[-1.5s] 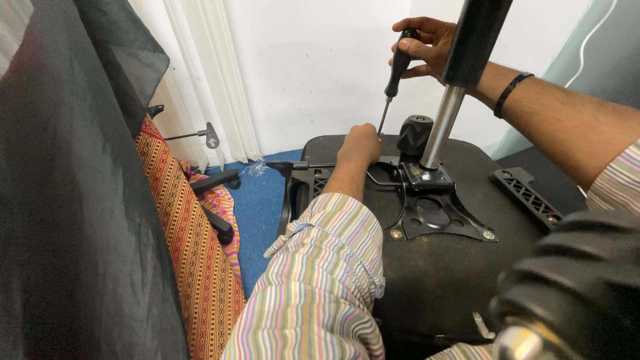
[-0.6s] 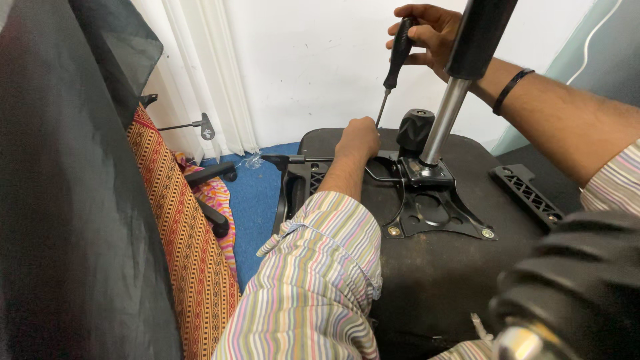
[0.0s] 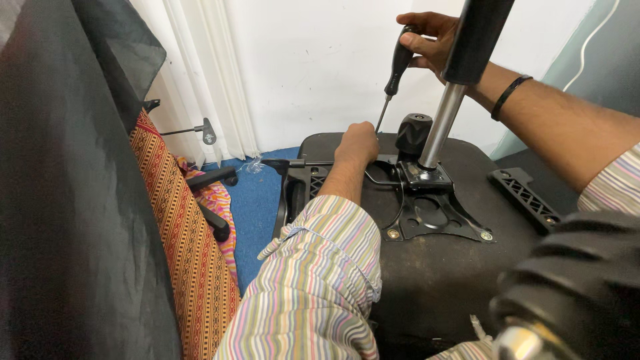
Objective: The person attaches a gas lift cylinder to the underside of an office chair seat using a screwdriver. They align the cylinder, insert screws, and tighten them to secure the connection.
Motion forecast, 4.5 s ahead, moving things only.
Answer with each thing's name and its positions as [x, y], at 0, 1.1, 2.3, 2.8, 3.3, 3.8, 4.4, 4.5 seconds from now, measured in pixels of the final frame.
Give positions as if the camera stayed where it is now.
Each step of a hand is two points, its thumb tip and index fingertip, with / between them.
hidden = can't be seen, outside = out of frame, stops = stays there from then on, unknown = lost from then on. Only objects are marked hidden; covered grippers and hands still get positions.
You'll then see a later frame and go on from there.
left hand: [373, 144]/[371, 140] [379, 143]/[374, 139] [370, 147]/[372, 141] [379, 142]/[375, 137] [379, 143]/[371, 138] [378, 145]/[369, 138] [384, 146]/[375, 142] [386, 146]/[374, 142]

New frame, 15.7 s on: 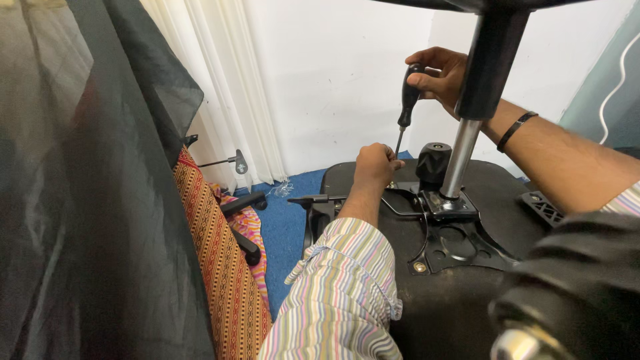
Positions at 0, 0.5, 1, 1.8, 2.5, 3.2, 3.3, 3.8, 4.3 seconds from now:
left hand: [404, 165]/[392, 165] [402, 162]/[396, 161] [402, 161]/[396, 161] [402, 157]/[396, 156] [403, 152]/[399, 152] [404, 157]/[399, 151] [405, 155]/[402, 151] [403, 137]/[398, 134] [399, 136]/[400, 133]
right hand: [408, 85]/[406, 68] [409, 87]/[411, 66] [413, 80]/[403, 63] [409, 79]/[398, 64] [415, 75]/[402, 65] [412, 78]/[403, 65] [412, 77]/[404, 66] [411, 70]/[399, 58] [407, 76]/[399, 61]

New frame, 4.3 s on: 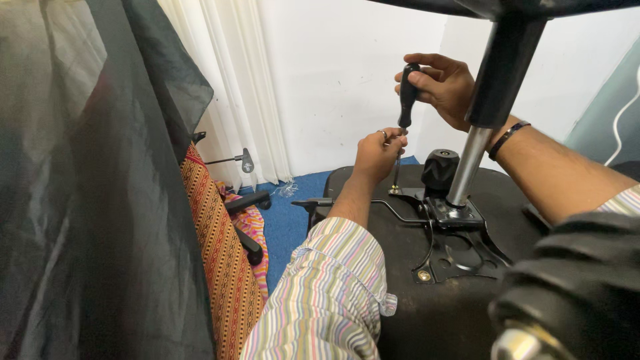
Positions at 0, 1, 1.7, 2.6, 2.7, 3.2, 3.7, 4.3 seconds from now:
black-handled screwdriver: [405, 119] [406, 120] [413, 118] [445, 97] [445, 98] [478, 124] [514, 154] [522, 163]
small brass-coloured screw: [395, 189] [395, 186] [399, 187] [399, 184] [400, 177] [409, 134] hidden hidden
left hand: [404, 139]/[405, 135] [406, 148]/[405, 144] [414, 150]/[412, 149] [402, 188]/[396, 180] [403, 183]/[395, 179] [415, 136]/[411, 131] [444, 119]/[447, 111] [466, 122]/[463, 113]
right hand: [415, 79]/[407, 64] [415, 77]/[407, 65] [423, 81]/[412, 60] [454, 59]/[461, 48] [457, 59]/[460, 52] [442, 106]/[452, 105] [448, 122]/[451, 122] [472, 123]/[478, 129]

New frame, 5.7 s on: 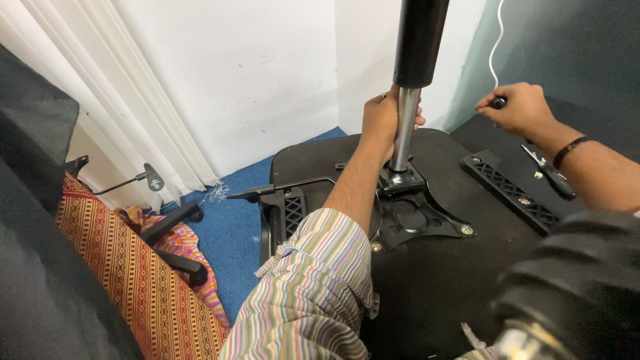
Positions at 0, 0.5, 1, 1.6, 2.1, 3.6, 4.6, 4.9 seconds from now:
black-handled screwdriver: [502, 106] [549, 169] [547, 154] [544, 130] [512, 105] [395, 154] [395, 159] [393, 161]
left hand: [399, 79]/[414, 98] [412, 78]/[427, 102] [409, 82]/[423, 105] [397, 86]/[409, 112] [391, 116]/[383, 143] [371, 244]/[370, 244] [379, 246]/[375, 245] [381, 249]/[372, 247]
right hand: [482, 112]/[483, 109] [539, 188]/[539, 184] [550, 190]/[553, 186] [516, 111]/[522, 89] [531, 27]/[528, 34] [392, 95]/[387, 62] [390, 92]/[396, 80] [399, 59]/[394, 85]

